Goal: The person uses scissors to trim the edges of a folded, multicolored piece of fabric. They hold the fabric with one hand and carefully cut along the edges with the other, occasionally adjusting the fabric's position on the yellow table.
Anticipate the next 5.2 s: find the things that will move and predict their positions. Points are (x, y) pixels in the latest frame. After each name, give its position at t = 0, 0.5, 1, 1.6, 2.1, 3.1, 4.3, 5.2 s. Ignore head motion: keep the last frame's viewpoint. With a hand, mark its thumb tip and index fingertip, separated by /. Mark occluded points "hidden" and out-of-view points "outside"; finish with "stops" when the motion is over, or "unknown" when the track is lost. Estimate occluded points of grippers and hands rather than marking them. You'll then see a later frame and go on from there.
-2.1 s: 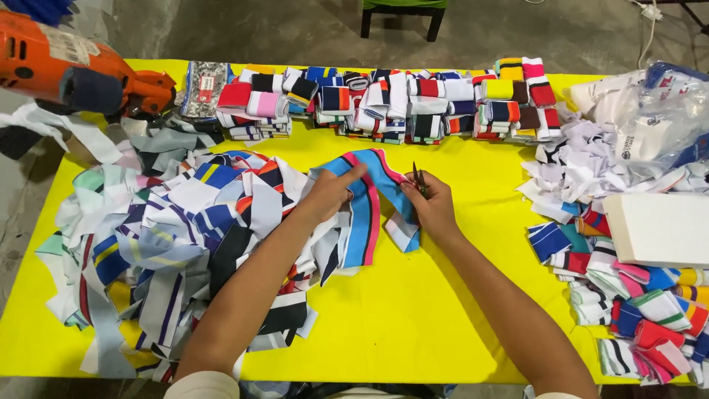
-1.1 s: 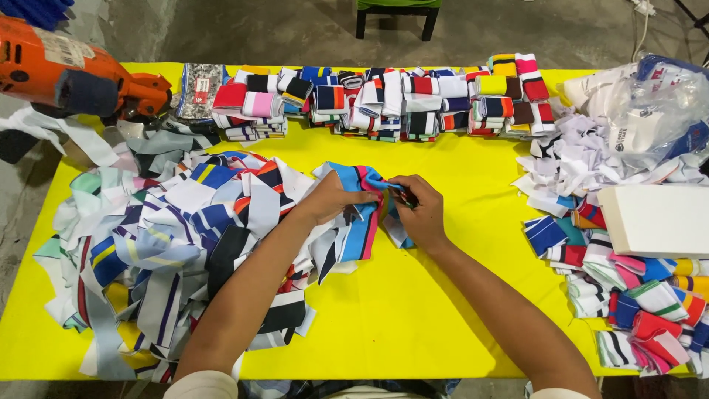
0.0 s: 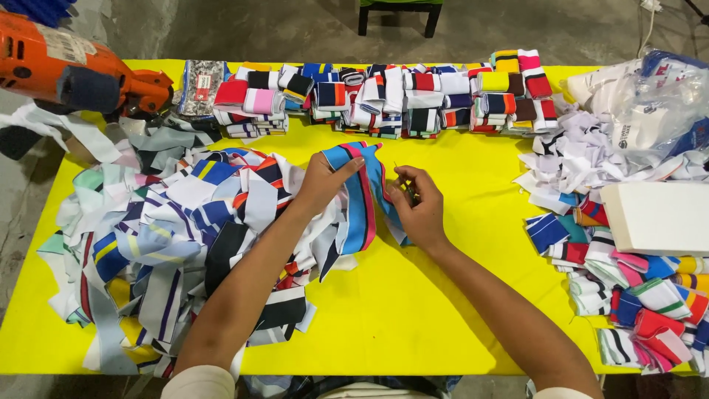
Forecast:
small black thread snips: (407, 190) (380, 191) (376, 193) (388, 199) (388, 202) stops
left hand: (353, 162)/(356, 154) (349, 171)/(349, 154) (350, 178)/(350, 153) (362, 197)/(359, 164) (367, 200)/(363, 166) (365, 201)/(360, 164) (366, 210)/(364, 166) (365, 212)/(368, 173)
right hand: (393, 184)/(394, 170) (393, 193)/(372, 189) (390, 195)/(368, 201) (396, 194)/(384, 212) (395, 192)/(384, 212) (397, 194)/(383, 210) (399, 191)/(389, 209) (400, 193)/(390, 211)

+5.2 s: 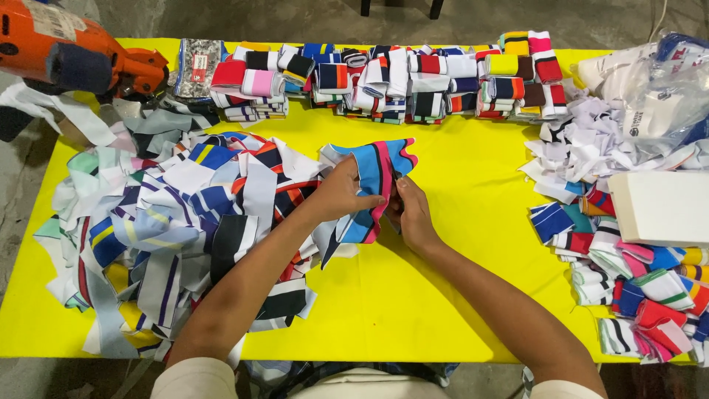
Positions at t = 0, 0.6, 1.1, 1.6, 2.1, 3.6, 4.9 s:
blue fabric strip with pink and black stripes: (373, 182) (374, 183) (375, 184) (376, 186) (376, 186) (373, 178) (360, 168)
small black thread snips: (395, 191) (397, 191) (398, 193) (399, 194) (399, 194) (415, 173) (382, 183)
left hand: (367, 199)/(370, 160) (371, 204)/(373, 165) (373, 204)/(377, 174) (372, 205)/(376, 175) (371, 205)/(374, 174) (357, 154)/(366, 140) (361, 184)/(358, 142)

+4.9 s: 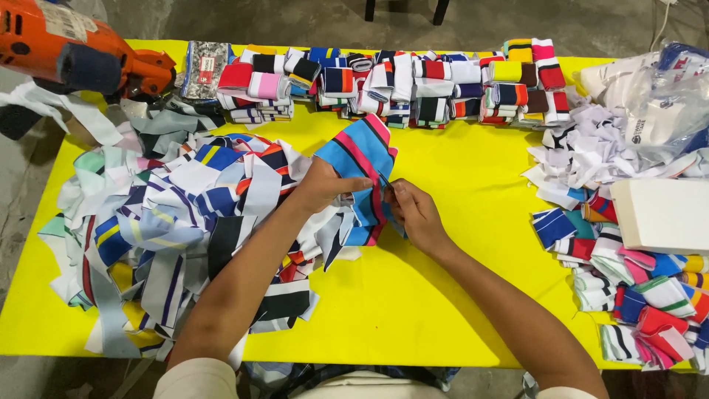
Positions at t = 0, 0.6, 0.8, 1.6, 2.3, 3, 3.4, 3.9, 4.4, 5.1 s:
small black thread snips: (385, 187) (387, 192) (387, 192) (385, 196) (383, 200) (384, 203) stops
left hand: (365, 188)/(362, 146) (367, 193)/(357, 150) (362, 193)/(353, 151) (362, 195)/(354, 153) (365, 184)/(359, 150) (364, 195)/(352, 153) stops
right hand: (402, 184)/(382, 203) (399, 183)/(387, 211) (400, 183)/(388, 212) (396, 185)/(389, 215) stops

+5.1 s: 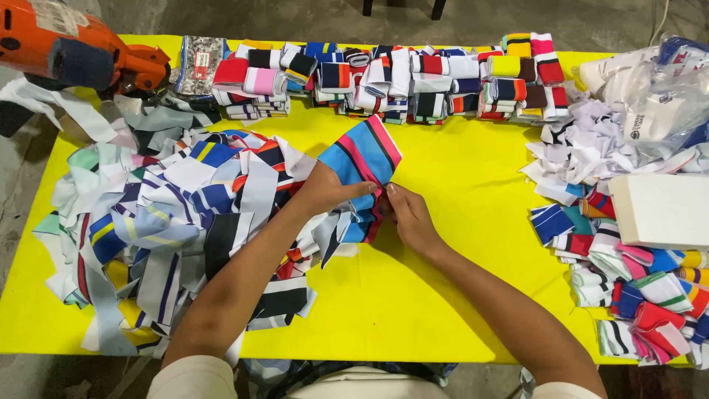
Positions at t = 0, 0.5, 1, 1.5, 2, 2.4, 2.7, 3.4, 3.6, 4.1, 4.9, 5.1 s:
left hand: (370, 190)/(351, 150) (369, 192)/(351, 151) (370, 191)/(351, 150) (369, 192)/(350, 150) (366, 197)/(355, 154) (372, 199)/(359, 157) (371, 200)/(356, 159) (373, 204)/(364, 163) (375, 203)/(365, 161) (380, 209)/(374, 169) (378, 192)/(377, 162) (372, 194)/(372, 166)

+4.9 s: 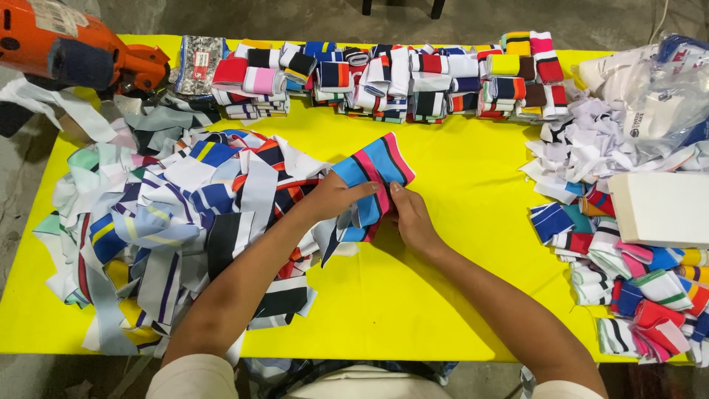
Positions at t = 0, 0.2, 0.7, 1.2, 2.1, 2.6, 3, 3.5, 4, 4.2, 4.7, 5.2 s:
blue fabric strip with pink and black stripes: (372, 181) (373, 180) (372, 180) (373, 181) (373, 185) (373, 185) (372, 186) (375, 186) (377, 185) (396, 178) (401, 157) (387, 231)
small black thread snips: hidden hidden hidden hidden hidden hidden hidden (416, 166) (439, 158) (440, 174) (548, 148) (480, 175)
left hand: (377, 191)/(377, 161) (372, 193)/(372, 164) (372, 192)/(372, 166) (371, 194)/(368, 168) (376, 198)/(371, 172) (371, 202)/(369, 176) (373, 198)/(369, 171) (370, 198)/(380, 175) (353, 165)/(367, 160) (388, 177)/(398, 179) (320, 139)/(313, 172) (367, 224)/(371, 249)
right hand: (396, 185)/(380, 208) (395, 184)/(380, 209) (395, 183)/(380, 210) (397, 184)/(383, 210) (396, 183)/(380, 208) (394, 176)/(378, 209) (394, 182)/(383, 212) (392, 174)/(397, 165) (412, 188)/(414, 153) (399, 203)/(404, 168) (500, 168)/(513, 163) (454, 198)/(474, 201)

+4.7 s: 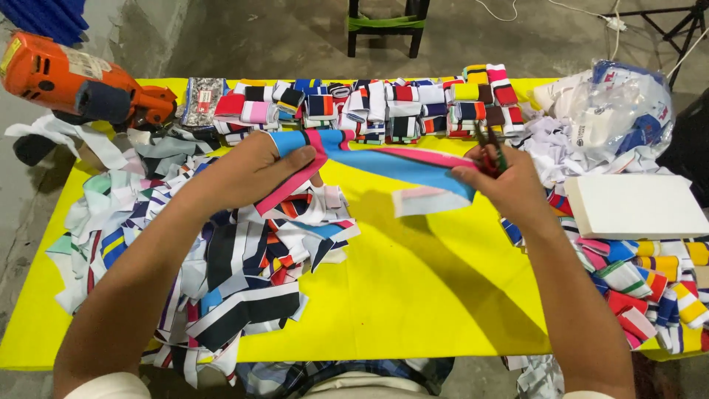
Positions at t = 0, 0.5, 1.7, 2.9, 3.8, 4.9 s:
blue fabric strip with pink and black stripes: (371, 162) (367, 232) (373, 204) (374, 215) (355, 184) (358, 189)
small black thread snips: (491, 150) (443, 178) (398, 179) (394, 179) (376, 195) hidden
left hand: (302, 148)/(298, 177) (350, 226)/(354, 249) (358, 204)/(359, 181) (360, 208)/(365, 196) (341, 185)/(331, 154) (350, 200)/(345, 170)
right hand: (455, 169)/(466, 164) (423, 199)/(441, 201) (377, 187)/(384, 192) (376, 189)/(381, 196) (385, 192)/(368, 209) (373, 196)/(366, 223)

